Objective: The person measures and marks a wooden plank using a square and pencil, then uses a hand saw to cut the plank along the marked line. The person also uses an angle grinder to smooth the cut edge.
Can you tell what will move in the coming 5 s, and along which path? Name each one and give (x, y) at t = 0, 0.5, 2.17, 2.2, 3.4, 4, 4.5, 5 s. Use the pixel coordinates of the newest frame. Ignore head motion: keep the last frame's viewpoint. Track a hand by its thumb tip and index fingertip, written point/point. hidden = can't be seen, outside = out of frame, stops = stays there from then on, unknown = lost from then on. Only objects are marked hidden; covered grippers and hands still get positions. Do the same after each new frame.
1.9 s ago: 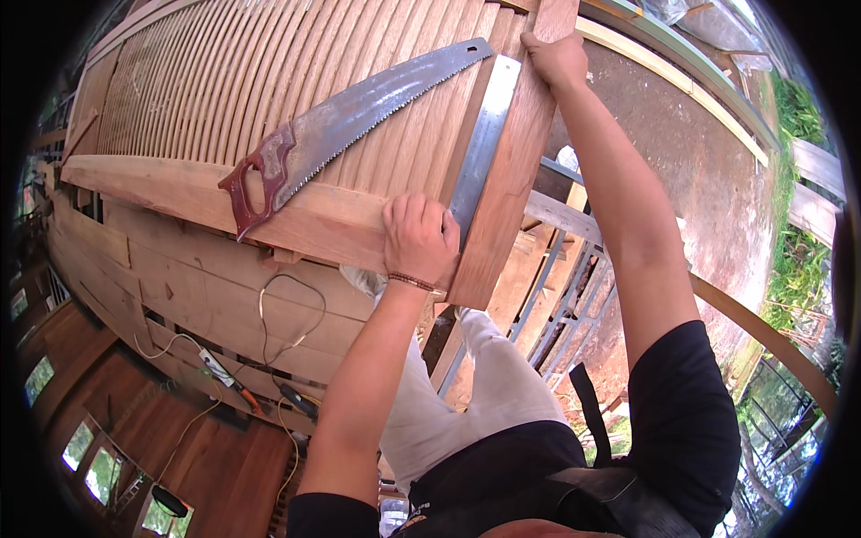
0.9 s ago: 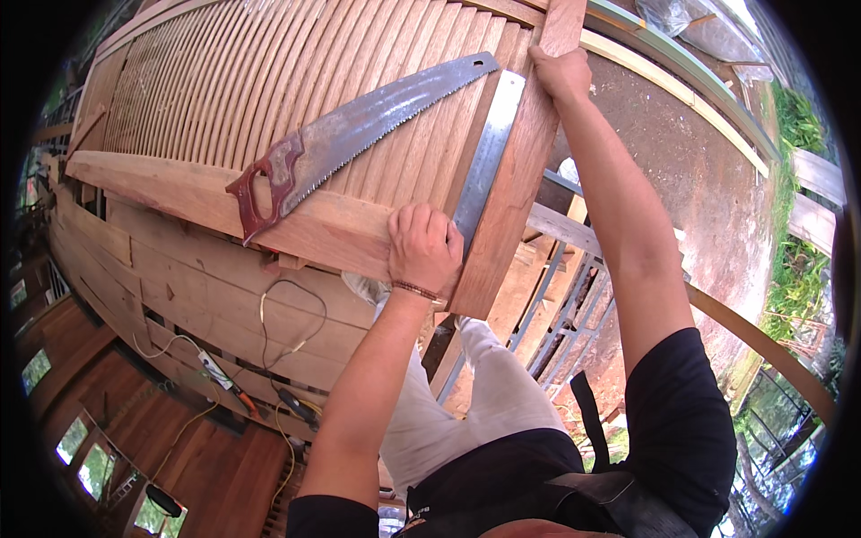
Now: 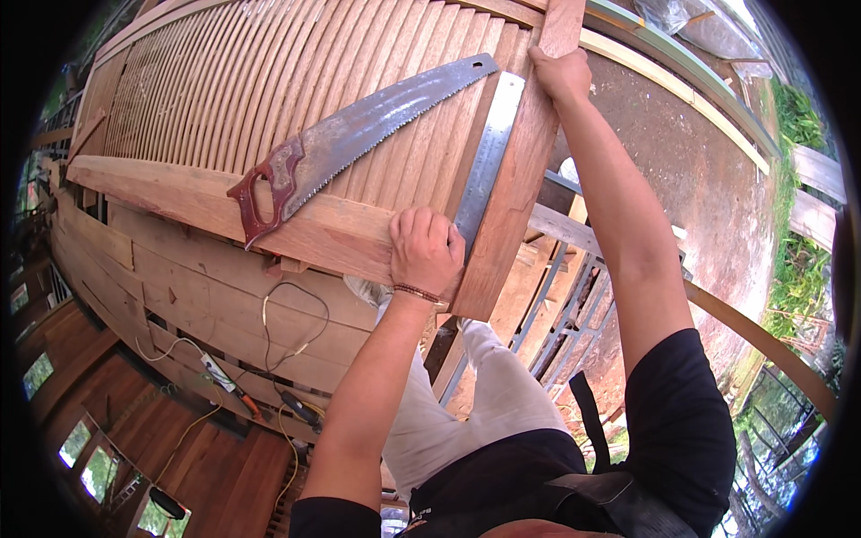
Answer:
long square-ended wooden plank: (523, 157) (525, 155) (496, 134) (499, 132) (531, 124) (533, 128) (533, 125) (530, 120)
steel try square with turquoise handle: (486, 161) (485, 161) (475, 147) stops
left hand: (451, 229)/(445, 228) (453, 228)/(445, 228) (507, 138)/(501, 89) (509, 138)/(504, 89) (545, 156)/(530, 103) (546, 155)/(532, 103) (543, 158)/(530, 106) (533, 160)/(524, 104)
right hand: (529, 50)/(573, 59) (532, 50)/(578, 66) (749, 425)/(749, 429) (748, 423)/(750, 426) (576, 30)/(570, 23) (577, 26)/(571, 21) (580, 29)/(577, 23) (589, 32)/(586, 29)

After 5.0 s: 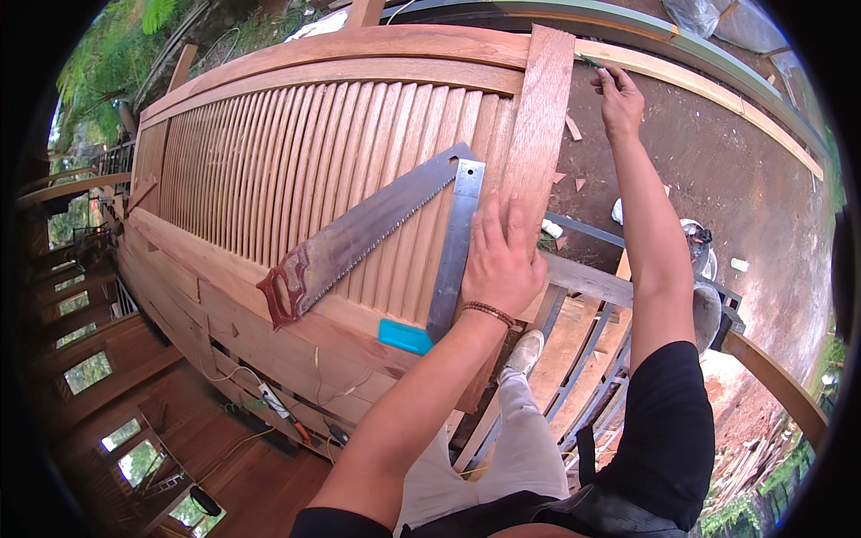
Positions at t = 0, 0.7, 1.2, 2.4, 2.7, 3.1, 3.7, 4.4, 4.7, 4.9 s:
long square-ended wooden plank: (522, 208) (497, 258) (484, 254) (525, 247) (523, 246) (498, 256) (488, 252) stops
dark green pencil: (589, 62) (501, 386) (454, 384) (495, 389) (505, 390) (490, 395) (463, 378) (456, 377) (470, 395) (472, 416)
left hand: (530, 251)/(511, 194) (522, 238)/(501, 183) (518, 229)/(492, 175) (551, 231)/(526, 180) (546, 229)/(520, 183) (535, 230)/(505, 177) (512, 226)/(494, 173) stops
right hand: (600, 68)/(597, 64) (509, 393)/(507, 384) (454, 389)/(447, 379) (504, 387)/(497, 376) (506, 393)/(498, 383) (504, 401)/(494, 394) (472, 387)/(464, 377) (461, 384)/(453, 373) (485, 401)/(476, 392) (494, 410)/(485, 403)

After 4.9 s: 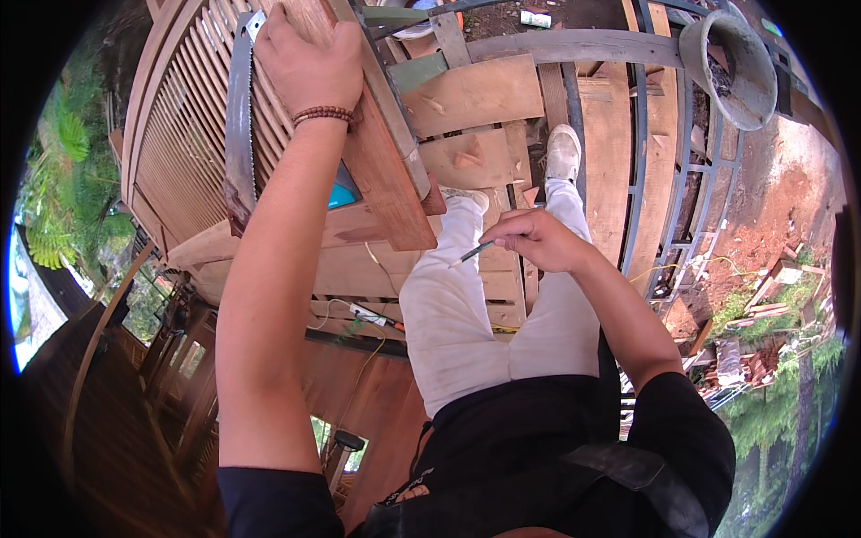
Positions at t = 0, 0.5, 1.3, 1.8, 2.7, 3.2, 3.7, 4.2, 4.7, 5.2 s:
long square-ended wooden plank: (336, 70) (313, 79) (270, 101) (288, 82) (236, 276) (271, 314) (301, 314) (313, 325) (264, 387) (318, 424)
dark green pencil: (475, 252) (499, 246) (525, 239) (556, 227) hidden hidden hidden hidden hidden hidden
left hand: (342, 23)/(275, 7) (325, 29)/(257, 14) (254, 53)/(253, 44) (283, 48)/(267, 46) (305, 329)/(285, 307) (331, 360)/(313, 336) (349, 364)/(337, 342) (347, 372)/(346, 354) (293, 416)/(286, 382) (319, 426)/(326, 425)
right hand: (500, 235)/(485, 229) (516, 252)/(507, 245) (537, 246)/(531, 239) (570, 247)/(561, 234) unknown

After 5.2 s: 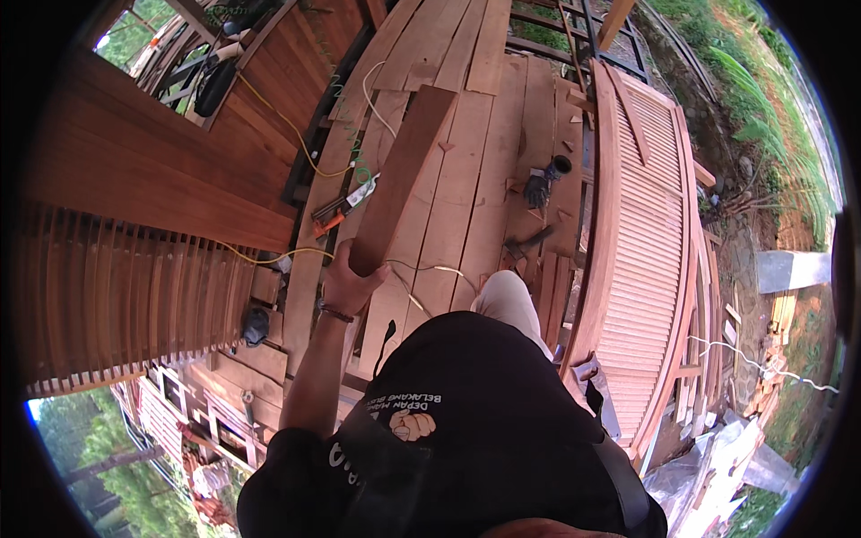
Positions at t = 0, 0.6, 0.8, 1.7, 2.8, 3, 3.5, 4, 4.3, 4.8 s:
long square-ended wooden plank: (373, 242) (363, 129) (384, 97) (528, 98) (609, 232) (610, 232) (609, 232) (609, 233) (610, 231) (622, 227)
wooden plank with mitred ends: hidden hidden hidden (555, 296) (555, 296) (550, 302) (552, 305) (558, 239) (571, 242) (594, 248)
left hand: (387, 269)/(356, 240) (379, 152)/(345, 144) (397, 128)/(367, 115) (511, 91)/(539, 89) (597, 225)/(618, 232) (597, 226)/(619, 231) (599, 229)/(619, 232) (597, 238)/(618, 241) (600, 240)/(619, 243) (612, 234)/(633, 237)
right hand: (556, 376)/(556, 379) (563, 275)/(562, 282) (574, 251)/(574, 257) (406, 263)/(401, 262) (512, 293)/(508, 296) (527, 308)/(525, 307) (544, 303)/(541, 303) (539, 242)/(540, 246) (563, 237)/(563, 242) (597, 232)/(595, 237)

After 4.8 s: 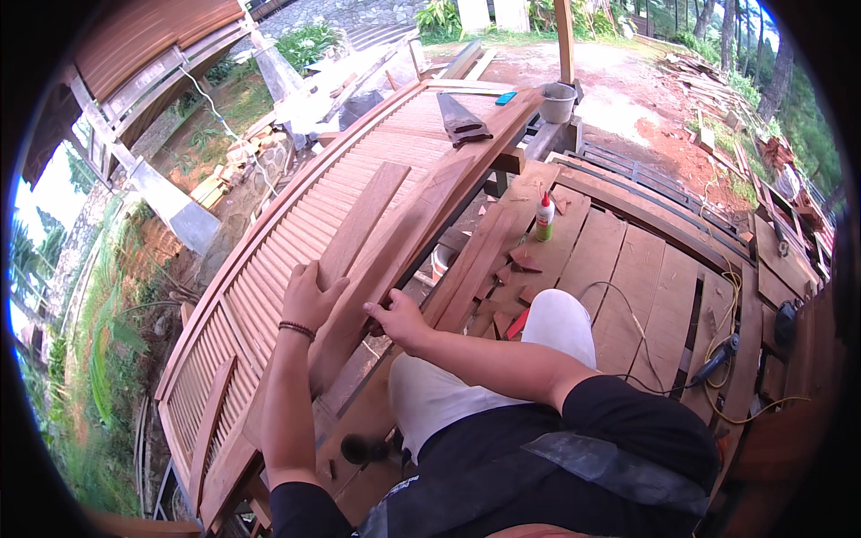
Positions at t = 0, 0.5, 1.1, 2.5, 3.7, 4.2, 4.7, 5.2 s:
long square-ended wooden plank: (323, 276) (356, 272) (356, 259) (353, 272) (322, 330) stops
wooden plank with mitred ends: (390, 262) (408, 256) (406, 244) stops
dark blue angle grinder: (716, 360) (716, 360) (716, 360) (681, 356) (609, 263) (542, 255) (524, 264) (515, 233)
left hand: (344, 282)/(315, 265) (387, 268)/(357, 248) (367, 266)/(339, 246) (369, 278)/(344, 252) (650, 338)/(646, 358) (583, 325)/(561, 352) (554, 322)/(537, 346) (432, 266)/(398, 249)
right hand: (365, 303)/(371, 303) (368, 339)/(378, 345) (597, 332)/(597, 336) (673, 374)/(669, 378) (639, 254)/(590, 288) (588, 245)/(537, 280) (564, 246)/(529, 281) (509, 242)/(522, 241)

